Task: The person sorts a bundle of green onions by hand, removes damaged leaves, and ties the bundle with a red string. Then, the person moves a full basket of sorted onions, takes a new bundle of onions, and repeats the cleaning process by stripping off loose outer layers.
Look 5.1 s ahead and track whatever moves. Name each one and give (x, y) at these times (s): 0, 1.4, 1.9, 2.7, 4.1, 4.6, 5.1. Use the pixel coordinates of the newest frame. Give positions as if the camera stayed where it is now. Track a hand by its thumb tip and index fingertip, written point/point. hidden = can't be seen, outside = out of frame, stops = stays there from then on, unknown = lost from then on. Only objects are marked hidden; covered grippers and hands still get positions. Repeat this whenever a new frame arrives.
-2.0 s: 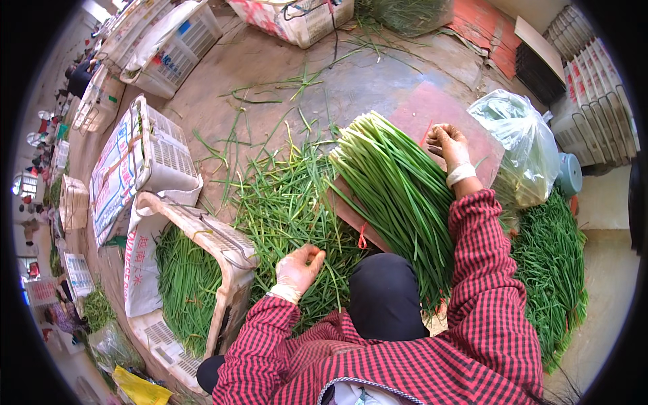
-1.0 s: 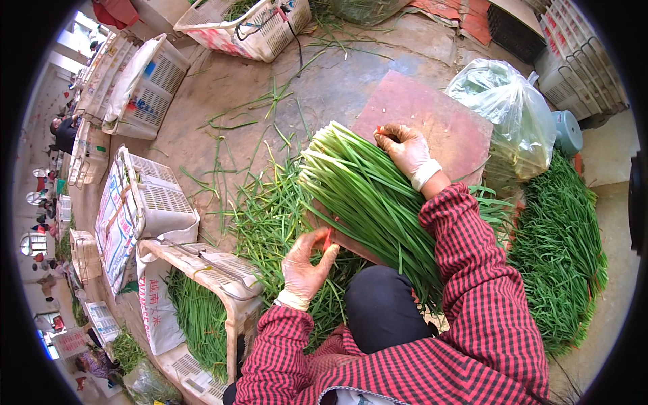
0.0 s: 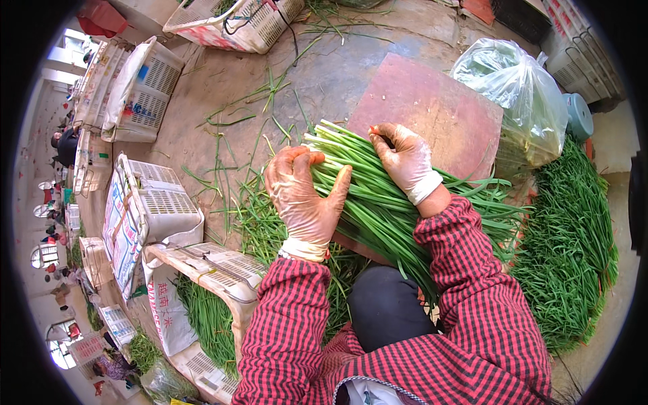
bundle of green onions: (377, 197) (376, 191) (369, 189) stops
left hand: (346, 170)/(318, 158) (304, 157)/(304, 147) (277, 189)/(259, 174) (310, 179)/(304, 163) (262, 163)/(269, 159) (270, 157)/(272, 153) (252, 149)/(260, 144)

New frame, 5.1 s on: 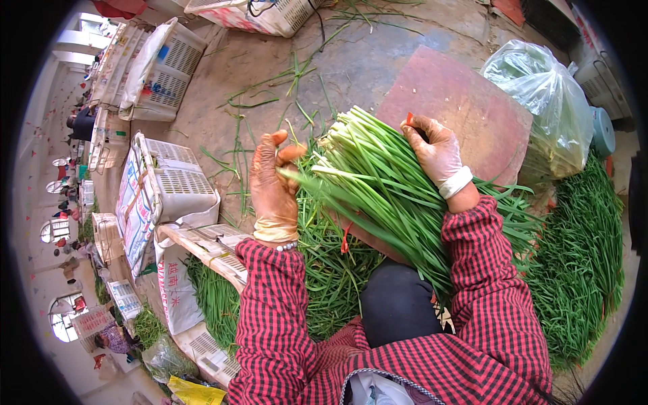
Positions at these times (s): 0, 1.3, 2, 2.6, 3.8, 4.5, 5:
bundle of green onions: (390, 184) (391, 184) (389, 184) (388, 184) (396, 186) (396, 186) (392, 208)
red string: (409, 119) (411, 119) (410, 119) (409, 119) (413, 118) (377, 245) (373, 218)
left hand: (272, 137)/(281, 132) (296, 148)/(295, 144) (296, 153)/(295, 144) (263, 151)/(269, 152) (351, 238)/(343, 230) (375, 256)/(379, 255) (360, 228)/(367, 225)

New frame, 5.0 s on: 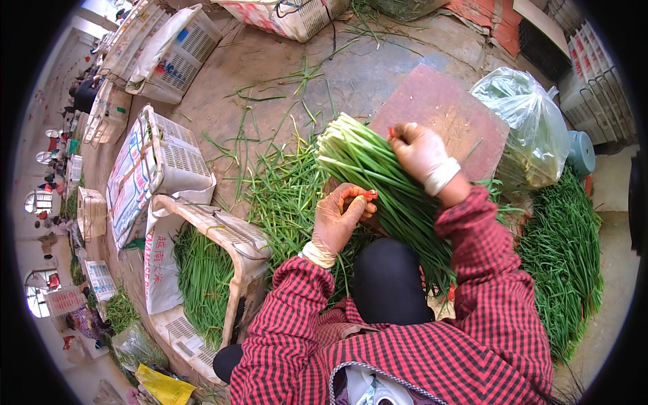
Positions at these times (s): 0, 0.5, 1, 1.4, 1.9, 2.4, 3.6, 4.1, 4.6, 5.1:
bundle of green onions: (390, 184) (405, 200) (407, 197) (400, 194) (403, 205) (439, 170) (415, 141) (424, 135) (404, 141) (406, 131)
red string: (372, 195) (367, 195) (371, 179) (371, 166) (369, 203) (398, 174) (392, 137) (427, 196) (360, 135) (361, 129)
left hand: (363, 197)/(369, 196) (363, 200)/(367, 199) (368, 185)/(371, 187) (373, 177)/(373, 181) (331, 158)/(326, 144) (377, 197)/(356, 157) (396, 181)/(377, 141) (394, 186)/(371, 137) (426, 204)/(423, 206) (411, 187)/(409, 185)
right hand: (391, 139)/(393, 136) (370, 184)/(368, 180) (377, 181)/(370, 166) (376, 173)/(372, 165) (375, 176)/(377, 179) (406, 179)/(405, 179) (411, 196)/(410, 197) (384, 155)/(378, 146) (367, 143)/(370, 139) (367, 136)/(368, 134)

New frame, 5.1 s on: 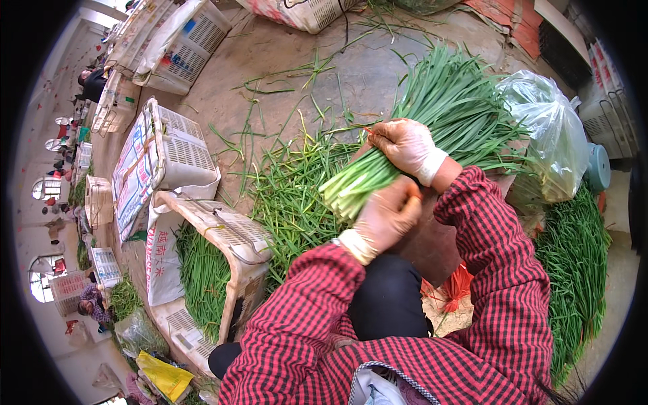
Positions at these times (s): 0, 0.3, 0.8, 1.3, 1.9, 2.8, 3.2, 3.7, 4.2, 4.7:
bundle of green onions: (417, 137) (412, 193) (418, 197) stops
red string: (369, 132) (387, 205) (380, 194) (378, 197) (378, 199) (381, 205) (377, 198) (375, 204) stops
left hand: (418, 200)/(416, 198) (378, 216)/(379, 215) (374, 206)/(381, 206) (373, 208)/(379, 210) (374, 207)/(378, 210) (379, 213)/(380, 210) (380, 209)/(379, 209) (371, 208)/(375, 207) (379, 218)/(378, 212) (376, 216)/(373, 211)
right hand: (374, 140)/(375, 137) (374, 172)/(374, 166) (383, 185)/(377, 164) (387, 203)/(381, 198) (384, 204)/(384, 198) (386, 208)/(389, 201) (385, 209)/(385, 200) (385, 212)/(384, 203) (387, 218)/(387, 211) (383, 215)/(386, 209)

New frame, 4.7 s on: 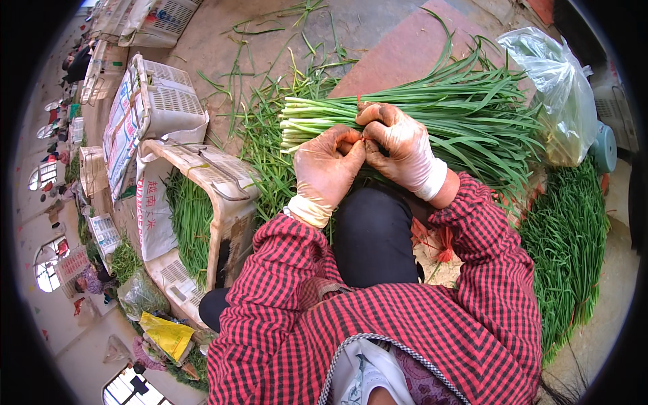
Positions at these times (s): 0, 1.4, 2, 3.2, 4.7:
red string: (361, 136) (359, 132) (361, 132) (361, 134) (361, 107)
left hand: (363, 143)/(360, 138) (358, 141)/(359, 139) (356, 137)/(359, 134) (354, 149)/(362, 145) (367, 116)/(366, 116)
right hand: (370, 142)/(372, 134) (365, 139)/(364, 126) (363, 72)/(371, 71) (377, 123)/(360, 112) (368, 112)/(364, 103)

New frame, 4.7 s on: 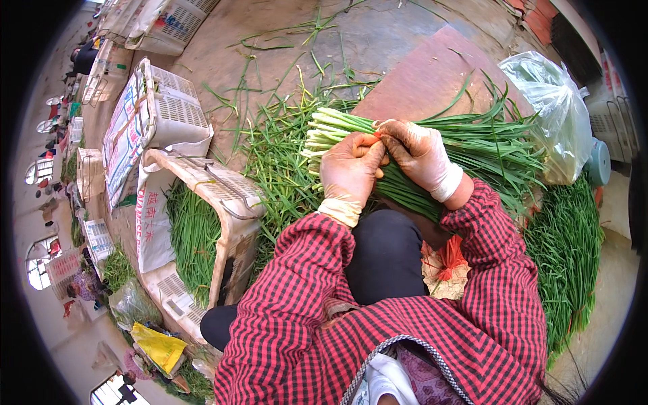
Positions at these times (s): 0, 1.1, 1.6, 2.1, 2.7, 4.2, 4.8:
bundle of green onions: (420, 154) (441, 145) (454, 128) (424, 109) (482, 143) (439, 133) (368, 19)
red string: (378, 134) (418, 146) (409, 152) (390, 123) (406, 137) (396, 150) (358, 131)
left hand: (383, 143)/(381, 142) (370, 129)/(370, 120) (407, 193)/(392, 113) (392, 151)/(388, 93) (444, 192)/(443, 90) (406, 196)/(385, 149) (411, 154)/(383, 80)
right hand: (385, 140)/(381, 130) (432, 149)/(438, 145) (424, 160)/(428, 159) (427, 175)/(420, 166) (433, 183)/(443, 132) (390, 143)/(392, 152) (450, 192)/(500, 74)

